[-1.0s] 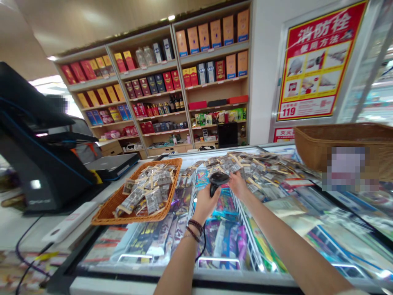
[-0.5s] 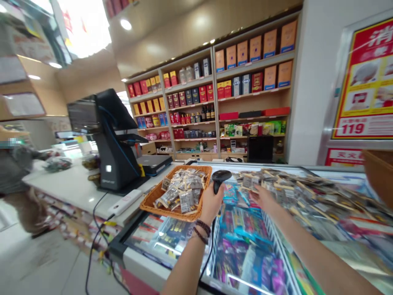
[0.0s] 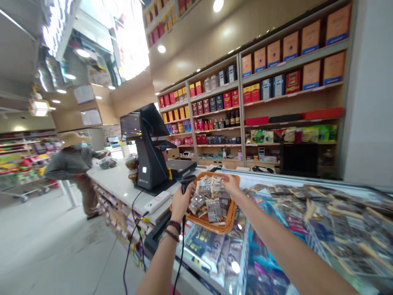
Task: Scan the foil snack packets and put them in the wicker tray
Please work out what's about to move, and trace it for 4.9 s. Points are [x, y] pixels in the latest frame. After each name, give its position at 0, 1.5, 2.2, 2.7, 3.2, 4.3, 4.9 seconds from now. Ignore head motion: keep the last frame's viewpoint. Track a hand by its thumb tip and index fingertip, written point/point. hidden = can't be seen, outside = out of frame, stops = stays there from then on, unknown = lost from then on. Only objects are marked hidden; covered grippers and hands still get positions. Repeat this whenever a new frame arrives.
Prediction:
black barcode scanner: [187, 180] [275, 206] [279, 207] [226, 182] [194, 182] [275, 204] [283, 206]
foil snack packet: hidden [310, 208] [314, 207] [278, 195] [224, 189] hidden hidden
foil snack packet: hidden hidden hidden hidden hidden [311, 216] [315, 205]
left hand: [191, 183]/[189, 192] [280, 212]/[275, 223] [285, 216]/[279, 225] [231, 186]/[229, 195] [198, 186]/[196, 193] [281, 210]/[277, 222] [291, 216]/[284, 225]
right hand: [221, 183]/[222, 176] [320, 213]/[332, 218] [324, 213]/[337, 219] [280, 193]/[290, 198] [232, 185]/[233, 182] [319, 221]/[327, 222] [326, 211]/[339, 219]

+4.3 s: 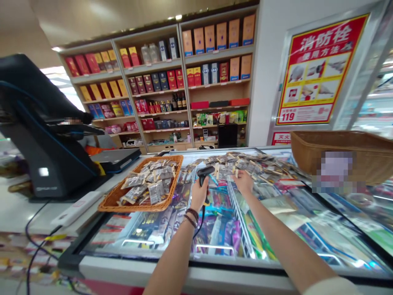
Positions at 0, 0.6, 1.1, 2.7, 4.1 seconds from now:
black barcode scanner: [204, 172] [210, 172] [210, 172] [148, 164] [210, 173]
foil snack packet: [228, 174] [229, 166] [229, 166] hidden hidden
left hand: [208, 175]/[206, 185] [213, 177]/[210, 185] [214, 178]/[212, 185] [154, 166]/[152, 176] [214, 178]/[211, 185]
right hand: [231, 176]/[235, 174] [233, 168]/[239, 171] [233, 169]/[239, 171] [201, 163]/[202, 163] [224, 171]/[228, 172]

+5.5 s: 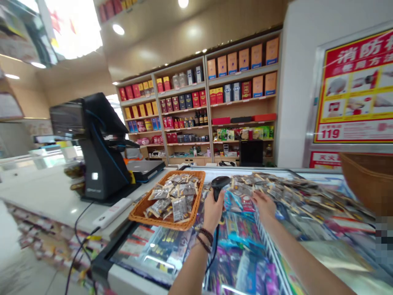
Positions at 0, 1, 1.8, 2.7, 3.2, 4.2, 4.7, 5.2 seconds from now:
black barcode scanner: [219, 184] [183, 180] [229, 191] [237, 192] [239, 194] [175, 174] [199, 179] [224, 183]
foil snack packet: hidden hidden [253, 197] [248, 197] [248, 196] [222, 189] [210, 186] hidden
left hand: [223, 188]/[220, 198] [187, 184]/[184, 194] [233, 196]/[231, 206] [241, 200]/[237, 209] [244, 201]/[239, 210] [179, 177]/[177, 187] unknown
right hand: [250, 189]/[254, 192] [240, 188]/[238, 187] [256, 203]/[255, 194] [250, 194]/[250, 193] [250, 194]/[251, 194] unknown

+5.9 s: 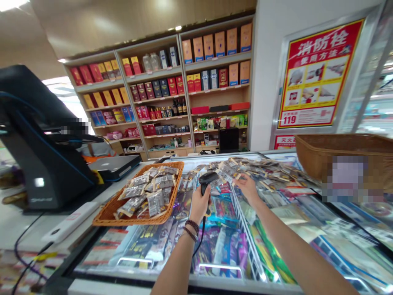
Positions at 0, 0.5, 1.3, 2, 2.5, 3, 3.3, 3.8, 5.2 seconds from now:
black barcode scanner: [208, 179] [209, 179] [174, 165] [168, 166] [200, 177] [203, 178] [205, 178] [207, 178] [142, 173]
foil snack packet: [228, 173] [229, 172] [202, 164] hidden hidden hidden hidden hidden hidden
left hand: [211, 183]/[208, 193] [214, 184]/[211, 194] [178, 166]/[176, 177] [173, 168]/[170, 180] [205, 178]/[202, 189] [206, 183]/[203, 192] [209, 183]/[206, 193] [210, 184]/[207, 193] [145, 177]/[143, 187]
right hand: [230, 178]/[236, 177] [231, 178]/[237, 177] [204, 166]/[210, 167] [215, 166]/[215, 169] [222, 181]/[225, 181] [223, 175]/[227, 177] [227, 172]/[231, 175] unknown

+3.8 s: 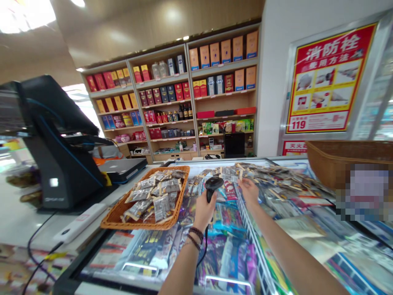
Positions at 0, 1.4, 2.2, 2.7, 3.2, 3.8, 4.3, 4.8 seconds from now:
black barcode scanner: [213, 184] [149, 177] [202, 185] [206, 183] [209, 185] stops
left hand: [217, 190]/[214, 199] [152, 181]/[150, 191] [206, 188]/[204, 197] [210, 189]/[207, 198] [211, 192]/[209, 200] stops

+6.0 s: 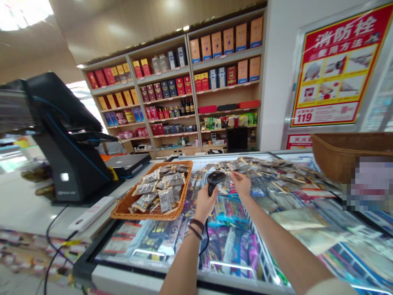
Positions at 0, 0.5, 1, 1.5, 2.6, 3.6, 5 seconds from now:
black barcode scanner: [215, 178] [167, 164] [132, 176] [199, 165] [214, 177] [221, 177] [143, 167]
foil snack packet: [226, 179] [207, 168] [167, 173] hidden hidden hidden hidden
foil snack packet: hidden hidden hidden hidden [232, 185] [238, 182] [180, 166]
left hand: [218, 185]/[214, 193] [171, 168]/[172, 178] [138, 178]/[137, 189] [204, 170]/[201, 180] [219, 182]/[216, 192] [225, 185]/[221, 193] [148, 171]/[147, 180]
right hand: [229, 171]/[229, 173] [207, 162]/[213, 164] [175, 165]/[175, 164] [246, 162]/[245, 163] [231, 188]/[238, 182] [239, 181]/[240, 173] [182, 163]/[185, 161]

